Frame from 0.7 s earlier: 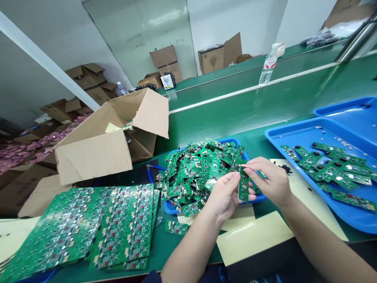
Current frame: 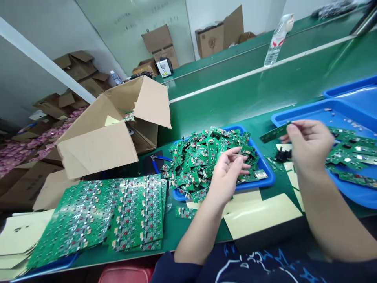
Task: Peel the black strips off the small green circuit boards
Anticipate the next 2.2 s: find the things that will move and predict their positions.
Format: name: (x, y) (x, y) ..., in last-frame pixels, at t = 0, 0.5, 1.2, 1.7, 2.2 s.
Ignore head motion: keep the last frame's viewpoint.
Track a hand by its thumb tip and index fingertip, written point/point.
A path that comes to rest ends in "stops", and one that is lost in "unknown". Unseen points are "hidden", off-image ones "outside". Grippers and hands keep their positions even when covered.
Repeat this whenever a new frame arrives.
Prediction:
small green circuit board: (276, 133) (341, 132) hidden hidden hidden
yellow backing sheet with black strips: (266, 224) (264, 218) (255, 204) (258, 207) (259, 207)
left hand: (240, 156)/(241, 149) (253, 257)/(255, 230) (238, 230)/(231, 212) (240, 227)/(230, 207) (233, 217)/(227, 214)
right hand: (286, 125)/(290, 125) (314, 129)/(355, 125) (245, 219)/(240, 216) (245, 218)/(237, 215) (241, 213)/(236, 212)

